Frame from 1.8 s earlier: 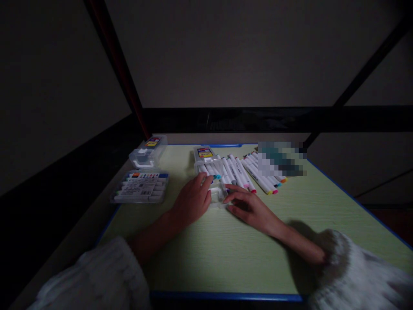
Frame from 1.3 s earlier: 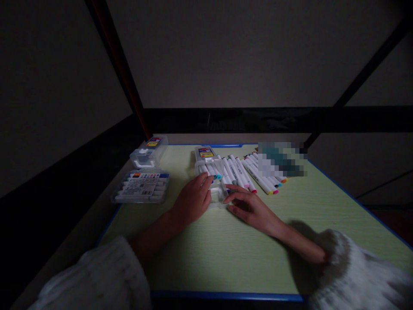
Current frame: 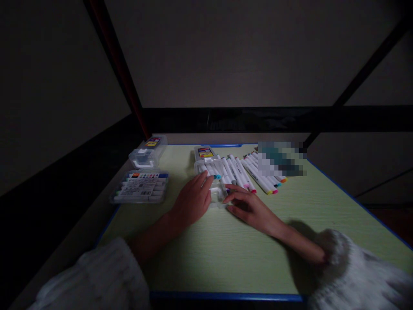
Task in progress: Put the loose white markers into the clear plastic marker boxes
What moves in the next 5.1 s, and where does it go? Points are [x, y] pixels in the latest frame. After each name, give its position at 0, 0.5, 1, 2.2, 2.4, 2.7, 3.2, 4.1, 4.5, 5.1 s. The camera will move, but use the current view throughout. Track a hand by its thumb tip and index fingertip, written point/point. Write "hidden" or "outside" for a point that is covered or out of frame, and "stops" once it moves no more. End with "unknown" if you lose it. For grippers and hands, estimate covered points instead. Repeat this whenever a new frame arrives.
left hand: [208, 191]/[214, 179] [207, 191]/[214, 179] [207, 191]/[213, 178] [208, 191]/[213, 177] [208, 190]/[212, 177] [208, 190]/[212, 176] [208, 191]/[212, 175] [207, 191]/[214, 184] [213, 197]/[216, 199] [215, 203]/[218, 204]

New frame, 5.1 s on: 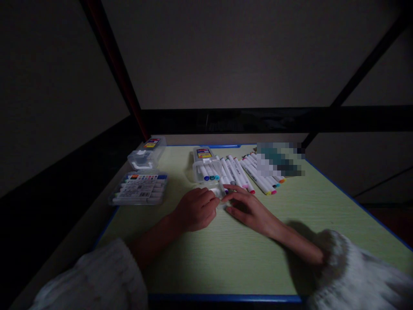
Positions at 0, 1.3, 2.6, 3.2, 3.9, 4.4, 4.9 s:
right hand: [229, 209]/[223, 205] [235, 202]/[229, 192] [247, 190]/[241, 182] [266, 179]/[260, 174] [279, 178]/[274, 174] [277, 178]/[271, 178] [274, 179]/[269, 179]

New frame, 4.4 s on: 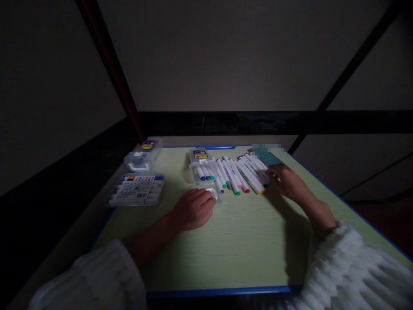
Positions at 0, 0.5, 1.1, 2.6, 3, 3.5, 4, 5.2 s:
white marker with yellow caps: [250, 177] [250, 177] [250, 177] [246, 173] [246, 173] [245, 172] [244, 168] [232, 163]
left hand: [211, 203]/[213, 206] [211, 203]/[213, 206] [213, 203]/[213, 206] [212, 202]/[212, 205] [212, 203]/[212, 205] [213, 205]/[214, 207] [215, 206]/[215, 208] [210, 199]/[227, 183]
right hand: [271, 176]/[265, 176] [269, 177]/[264, 178] [256, 182]/[259, 186] [247, 190]/[258, 192] [251, 188]/[257, 192] [250, 187]/[257, 191] [250, 182]/[256, 187] [247, 186]/[248, 184]

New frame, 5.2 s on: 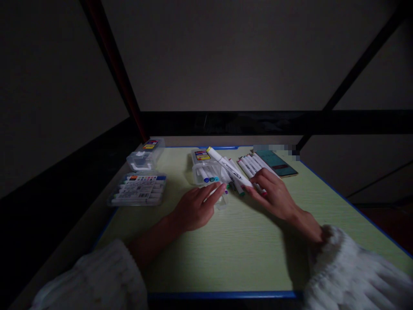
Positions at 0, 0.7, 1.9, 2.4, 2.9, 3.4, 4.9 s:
white marker with yellow caps: [230, 168] [223, 185] [231, 181] [228, 181] [224, 182] [222, 182] [218, 184]
left hand: [210, 201]/[226, 186] [211, 199]/[222, 179] [210, 199]/[223, 181] [210, 199]/[220, 181] [210, 197]/[218, 180] [209, 195]/[217, 180] [214, 204]/[227, 196]
right hand: [248, 188]/[249, 187] [246, 191]/[245, 188] [256, 190]/[254, 187] [251, 193]/[248, 190] [243, 197]/[241, 194] [241, 199]/[238, 195] [236, 203]/[228, 194]

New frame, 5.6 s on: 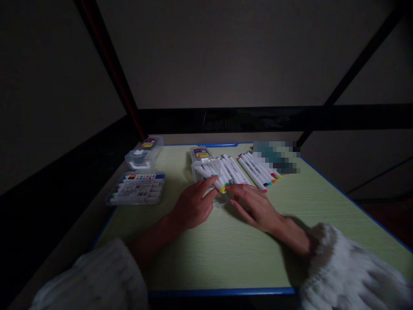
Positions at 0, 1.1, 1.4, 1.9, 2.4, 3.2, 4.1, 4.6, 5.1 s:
white marker with yellow caps: [212, 179] [208, 177] [207, 176] [206, 177] [206, 178] [203, 176] stops
left hand: [208, 198]/[217, 193] [205, 193]/[213, 192] [206, 192]/[212, 192] [210, 190]/[209, 194] [211, 190]/[209, 188] [207, 188]/[209, 178] [205, 187]/[206, 178] stops
right hand: [233, 203]/[224, 192] [226, 208]/[216, 187] [225, 210]/[215, 186] [222, 215]/[214, 185] [223, 216]/[213, 187] [222, 215]/[212, 188] [222, 215]/[210, 196] [221, 216]/[211, 200] [221, 217]/[209, 203]

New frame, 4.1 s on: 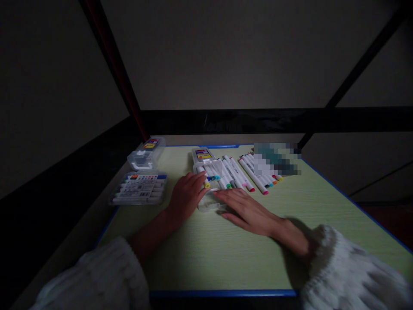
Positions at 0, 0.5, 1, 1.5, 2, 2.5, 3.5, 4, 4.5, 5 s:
left hand: [206, 188]/[208, 179] [206, 188]/[206, 179] [205, 188]/[206, 179] [206, 190]/[205, 180] [205, 190]/[204, 180] [204, 189]/[205, 180] [202, 188]/[205, 179] [201, 186]/[205, 179] [200, 187]/[204, 179] [201, 185]/[202, 186]
right hand: [223, 216]/[212, 196] [222, 217]/[212, 201] [222, 218]/[211, 204] stops

